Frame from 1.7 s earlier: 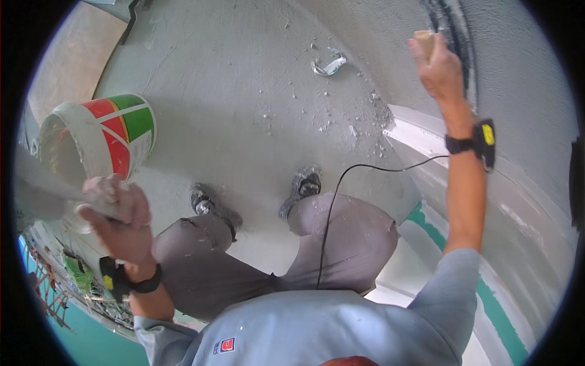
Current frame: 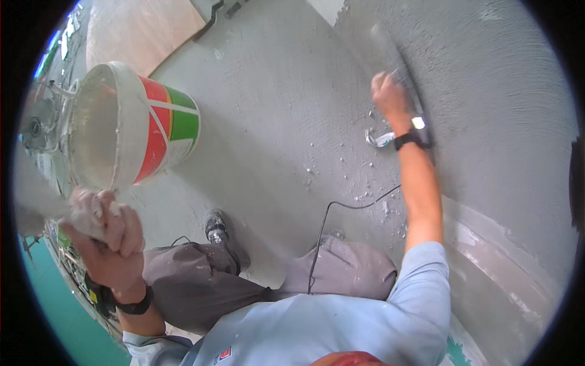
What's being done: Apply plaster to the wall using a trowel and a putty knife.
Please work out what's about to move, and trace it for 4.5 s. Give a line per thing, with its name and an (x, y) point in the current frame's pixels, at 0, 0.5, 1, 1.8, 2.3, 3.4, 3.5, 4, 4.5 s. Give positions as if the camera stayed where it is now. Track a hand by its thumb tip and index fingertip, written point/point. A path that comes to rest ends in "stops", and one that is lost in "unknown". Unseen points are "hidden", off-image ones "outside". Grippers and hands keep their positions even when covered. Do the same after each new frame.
rectangular steel trowel with wooden handle: (402, 82) (403, 133) (379, 164) (394, 193) (408, 152) (329, 79) (332, 66) (311, 18) (335, 36)
plaster-covered putty knife: (46, 203) (54, 172) (49, 157) (31, 150) (44, 159) (28, 199) (31, 185) (30, 159) (136, 115)
left hand: (61, 228)/(92, 211) (71, 199)/(106, 196) (66, 204)/(105, 174) (62, 190)/(76, 155) (84, 200)/(124, 182) (65, 229)/(93, 221) (63, 221)/(95, 215) (43, 198)/(67, 189) (123, 120)/(122, 120)
right hand: (376, 84)/(387, 84) (386, 142)/(392, 136) (376, 171)/(379, 165) (382, 200)/(388, 195) (392, 162)/(397, 158) (316, 87)/(317, 78) (312, 87)/(313, 78) (275, 32)/(283, 36) (317, 60)/(326, 60)

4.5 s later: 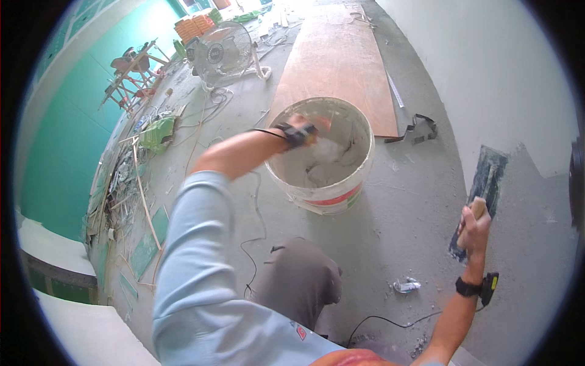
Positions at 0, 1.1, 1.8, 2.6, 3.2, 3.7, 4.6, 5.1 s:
rectangular steel trowel with wooden handle: (479, 201) (467, 198) (433, 237) (462, 316) (460, 306) (485, 307) (485, 322) (464, 305)
plaster-covered putty knife: (322, 148) (334, 121) (409, 250) (504, 117) (455, 137) (471, 134) hidden hidden
left hand: (311, 141)/(309, 140) (303, 118)/(299, 117) (371, 216)/(417, 223) (500, 146)/(497, 137) (459, 147)/(454, 131) (472, 147)/(475, 133) unknown
right hand: (465, 210)/(468, 212) (452, 218)/(449, 219) (414, 245)/(424, 222) (448, 313)/(460, 310) (445, 300)/(452, 302) (468, 299)/(474, 302) (464, 319)/(471, 318) (449, 301)/(454, 301)

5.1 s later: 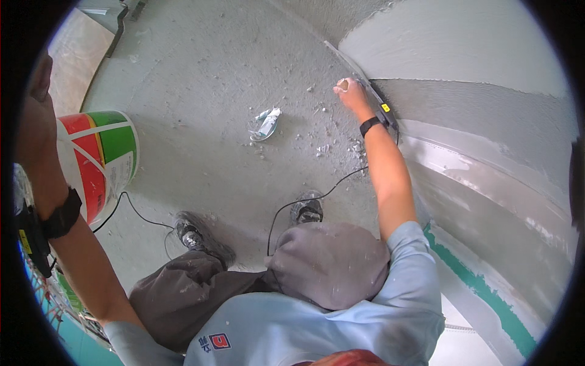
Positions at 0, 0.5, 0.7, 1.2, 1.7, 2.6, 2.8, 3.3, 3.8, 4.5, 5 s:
rectangular steel trowel with wooden handle: (358, 78) (402, 65) (487, 51) hidden hidden hidden hidden (56, 109) (28, 192) hidden hidden
right hand: (335, 88)/(342, 82) (369, 74)/(380, 70) (444, 51)/(447, 48) unknown

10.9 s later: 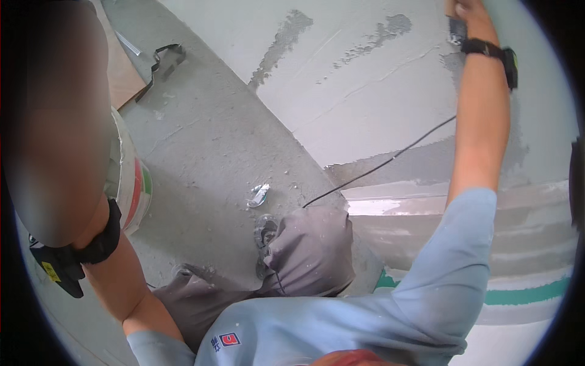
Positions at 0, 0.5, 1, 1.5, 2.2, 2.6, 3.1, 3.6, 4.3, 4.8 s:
rectangular steel trowel with wooden handle: (460, 14) (303, 149) (304, 134) (404, 52) (377, 73) (336, 57) (278, 100) (277, 116) (257, 112) (262, 97)
plaster-covered putty knife: hidden hidden hidden hidden (166, 14) (189, 110) (199, 43) (212, 137) hidden hidden
right hand: outside (284, 159)/(288, 156) (286, 142)/(292, 138) (378, 52)/(382, 54) (376, 77)/(386, 65) (317, 66)/(321, 45) (267, 112)/(258, 94) (267, 124)/(260, 103) (240, 121)/(247, 116) (242, 105)/(251, 104)

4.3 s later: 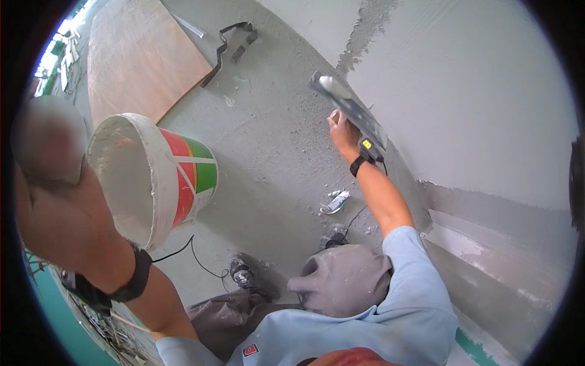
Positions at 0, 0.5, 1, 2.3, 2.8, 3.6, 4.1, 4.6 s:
rectangular steel trowel with wooden handle: (349, 110) (357, 90) (404, 0) (353, 169) (370, 115) hidden hidden (388, 222)
plaster-covered putty knife: hidden hidden hidden (142, 73) (133, 69) (47, 110) (285, 41) (350, 48)
right hand: (328, 118)/(337, 113) (334, 97)/(345, 96) (363, 10)/(381, 17) (354, 193)/(348, 186) (348, 123)/(354, 119) unknown

